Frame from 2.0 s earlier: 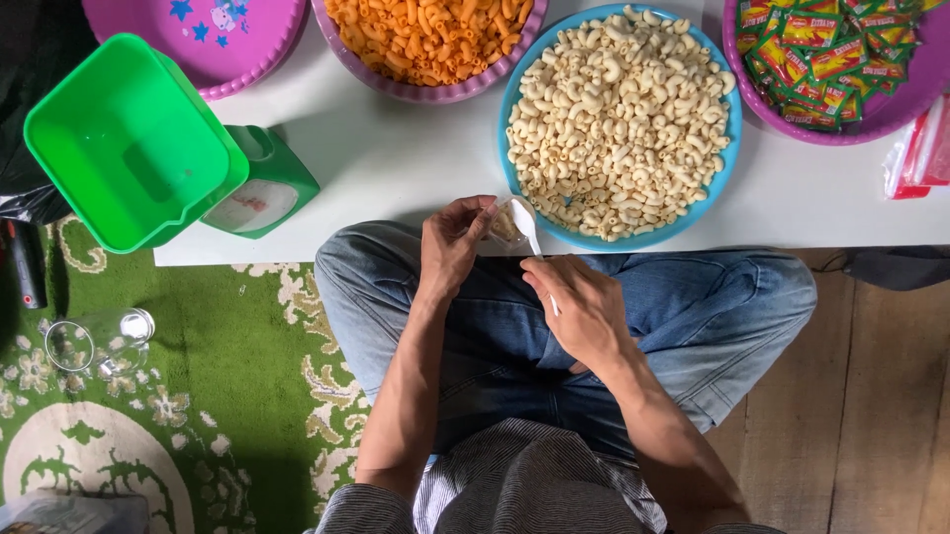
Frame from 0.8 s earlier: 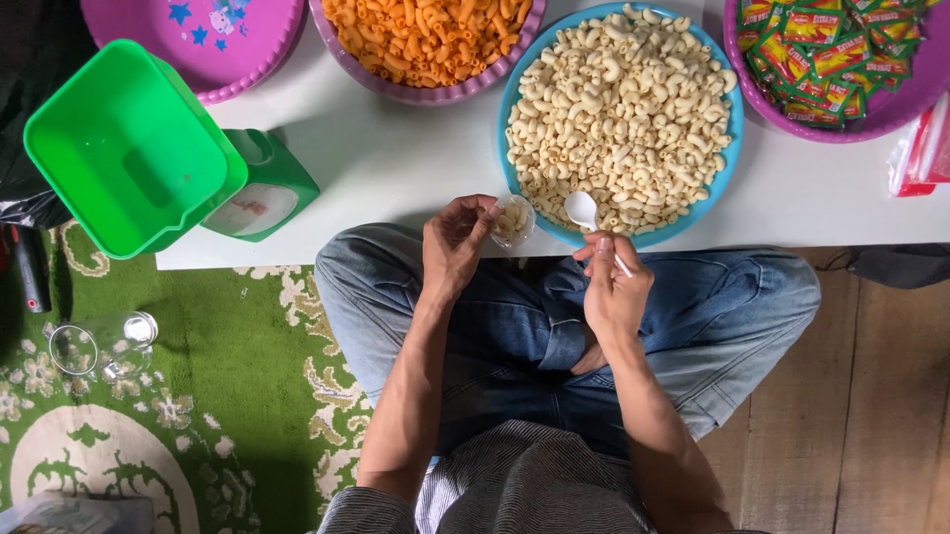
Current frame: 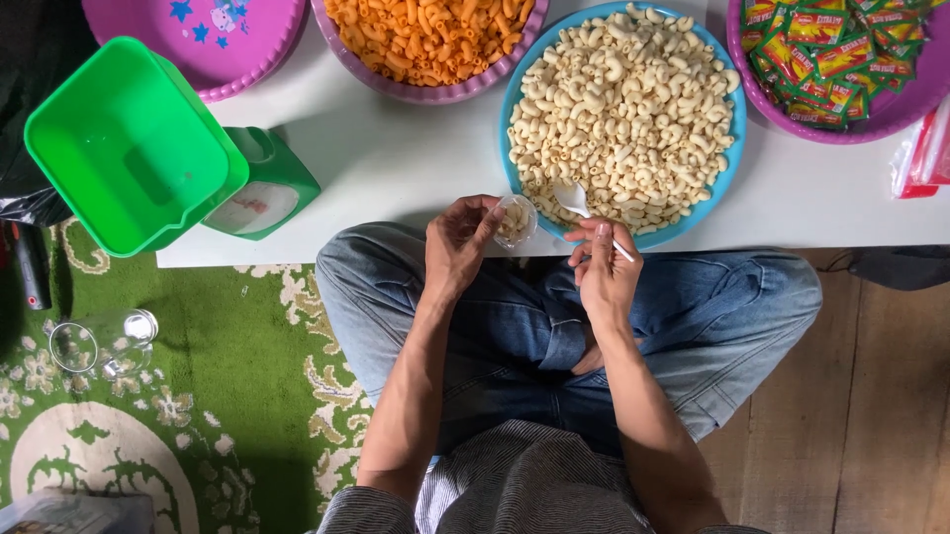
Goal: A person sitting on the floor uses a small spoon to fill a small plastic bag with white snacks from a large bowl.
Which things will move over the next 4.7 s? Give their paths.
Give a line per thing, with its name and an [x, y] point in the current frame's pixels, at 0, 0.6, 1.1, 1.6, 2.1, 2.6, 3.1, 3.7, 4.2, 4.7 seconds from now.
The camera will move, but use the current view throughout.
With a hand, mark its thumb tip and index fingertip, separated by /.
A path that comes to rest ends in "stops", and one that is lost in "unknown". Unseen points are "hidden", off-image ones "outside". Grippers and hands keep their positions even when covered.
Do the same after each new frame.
small white plastic spoon: [588, 217] [594, 226] [599, 231] [590, 244] [541, 250] [532, 245] [535, 254] [541, 252] [613, 232] [604, 221]
right hand: [608, 223]/[579, 225] [618, 237]/[591, 237] [623, 246]/[596, 244] [619, 264]/[587, 262] [558, 261]/[535, 265] [528, 253]/[516, 257] [524, 277]/[518, 275] [539, 273]/[528, 270] [627, 240]/[602, 243] [619, 229]/[593, 234]

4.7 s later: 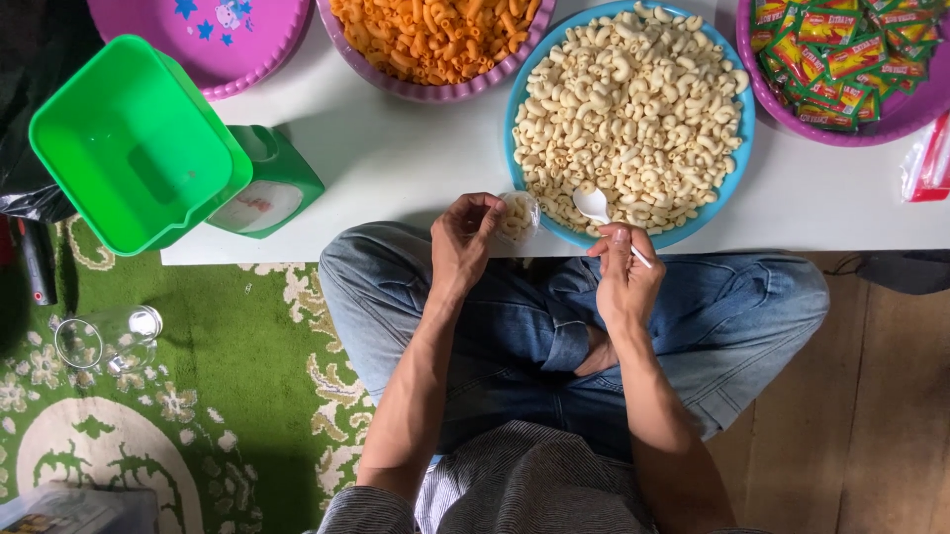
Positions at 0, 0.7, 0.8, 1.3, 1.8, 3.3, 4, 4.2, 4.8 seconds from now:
small white plastic spoon: [607, 221] [605, 224] [605, 224] [605, 220] [601, 229] [559, 254] [537, 247] [565, 249] [569, 238]
right hand: [622, 229]/[596, 234] [620, 232]/[594, 237] [619, 231]/[593, 235] [624, 228]/[596, 230] [630, 240]/[602, 241] [582, 264]/[555, 268] [522, 274]/[524, 266] [553, 267]/[550, 264] [552, 242]/[562, 267]

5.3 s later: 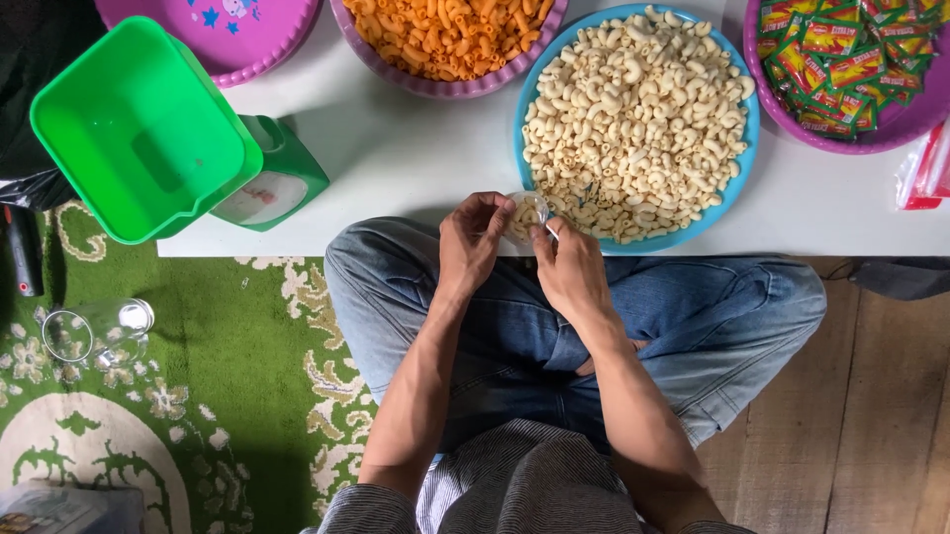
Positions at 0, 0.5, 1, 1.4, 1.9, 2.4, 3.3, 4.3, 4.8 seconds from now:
small white plastic spoon: [551, 230] [565, 233] [568, 243] [563, 244] hidden hidden [567, 306] [570, 303] [578, 308]
small clear plastic bag: [525, 217] [528, 217] [525, 221] [527, 223] [529, 228] [533, 227] [532, 228] [538, 237] [535, 239]
left hand: [510, 204]/[509, 206] [506, 204]/[506, 208] [499, 201]/[500, 206] [505, 203]/[504, 208] [510, 206]/[507, 211] [522, 214]/[513, 213] [513, 208]/[508, 210] [525, 230]/[522, 224] [523, 235]/[513, 237]
right hand: [533, 224]/[539, 236] [548, 223]/[549, 236] [552, 230]/[547, 246] [547, 228]/[545, 243] [556, 228]/[554, 244] [555, 227]/[554, 238] [548, 228]/[560, 244] [556, 228]/[553, 234] [547, 247]/[560, 233]

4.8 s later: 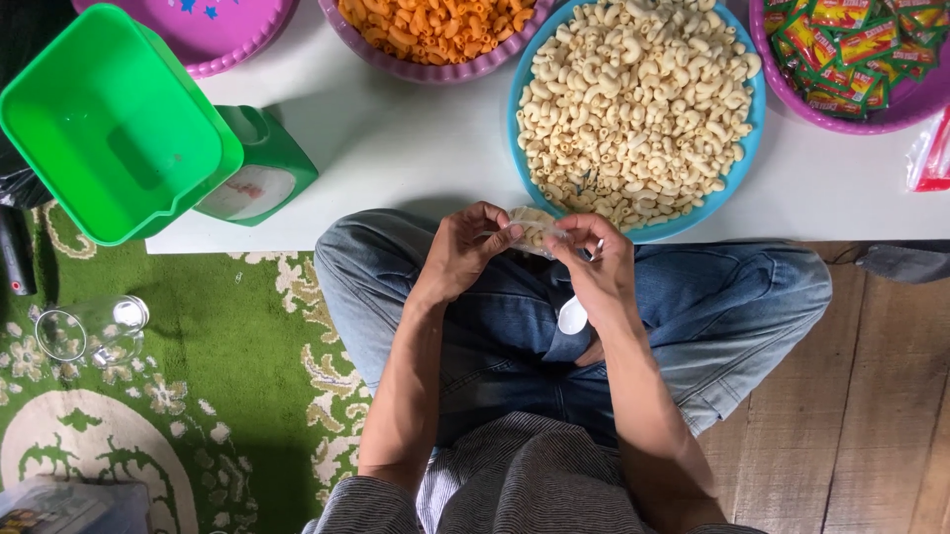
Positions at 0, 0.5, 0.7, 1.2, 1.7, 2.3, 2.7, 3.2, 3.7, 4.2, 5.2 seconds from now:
small white plastic spoon: [579, 301] [578, 253] [583, 251] [615, 255] [649, 226] [642, 226] [658, 233] [700, 211] [670, 207] [650, 212] [567, 247]
left hand: [521, 228]/[511, 229] [513, 231]/[501, 213] [506, 231]/[498, 212] [514, 221]/[503, 216] [527, 219]/[520, 211] [522, 216]/[518, 209] [520, 214]/[516, 207] [520, 214]/[516, 207] [520, 214]/[515, 208] [521, 217]/[514, 210] [511, 223]/[515, 193]
right hand: [546, 239]/[559, 224] [559, 227]/[561, 226] [565, 231]/[562, 226] [706, 229]/[645, 210] [702, 197]/[684, 204] [631, 211]/[637, 209] [649, 221]/[650, 216] [693, 203]/[693, 196] [660, 196]/[664, 196] [647, 204]/[660, 207] [557, 240]/[562, 247]

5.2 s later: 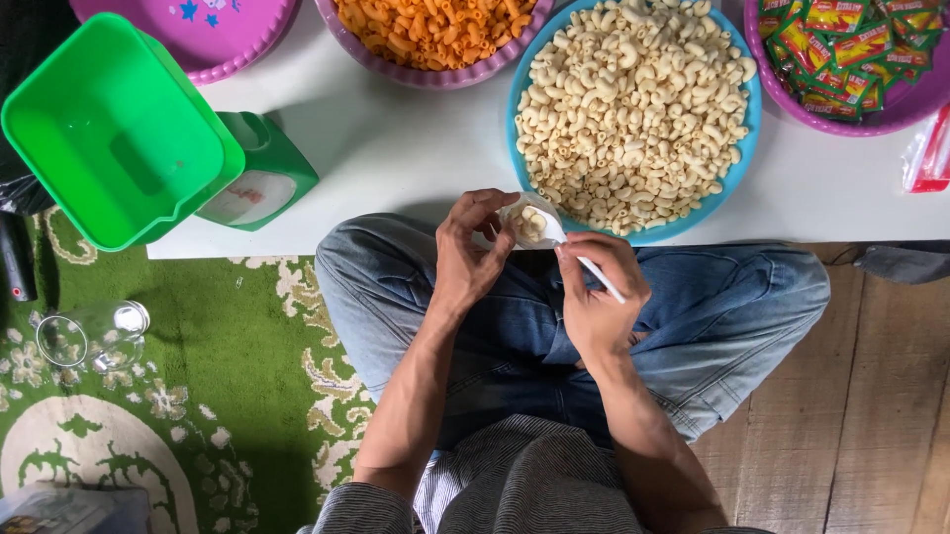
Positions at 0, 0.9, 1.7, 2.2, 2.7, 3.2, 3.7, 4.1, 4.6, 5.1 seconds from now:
small white plastic spoon: [567, 248] [620, 226] [608, 224] [605, 213] [612, 213] [620, 223] [594, 258] [563, 253] [595, 256] [648, 234]
right hand: [558, 240]/[562, 248] [619, 216]/[622, 222] [602, 213]/[608, 219] [599, 205]/[604, 209] [606, 208]/[614, 211] [616, 219]/[627, 224] [587, 257]/[600, 259] [552, 252]/[553, 252] [592, 256]/[591, 258] [643, 229]/[652, 231]

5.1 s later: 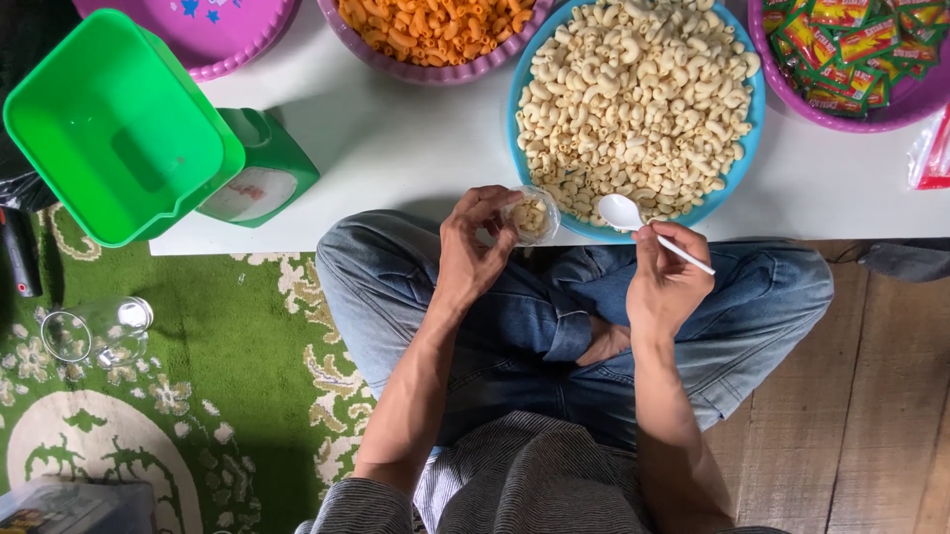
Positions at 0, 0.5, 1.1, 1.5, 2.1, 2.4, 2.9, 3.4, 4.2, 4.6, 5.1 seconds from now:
small white plastic spoon: [649, 231] [664, 221] [658, 198] [642, 201] [630, 204] [634, 204] [639, 219] [601, 247] [556, 255] [603, 248] [598, 234]
right hand: [644, 226]/[653, 228] [662, 218]/[672, 219] [656, 192]/[661, 194] [637, 197]/[641, 199] [624, 197]/[631, 199] [628, 197]/[639, 200] [633, 213]/[644, 216] [590, 244]/[603, 243] [550, 260]/[546, 261] [598, 254]/[597, 254] [593, 235]/[602, 236]

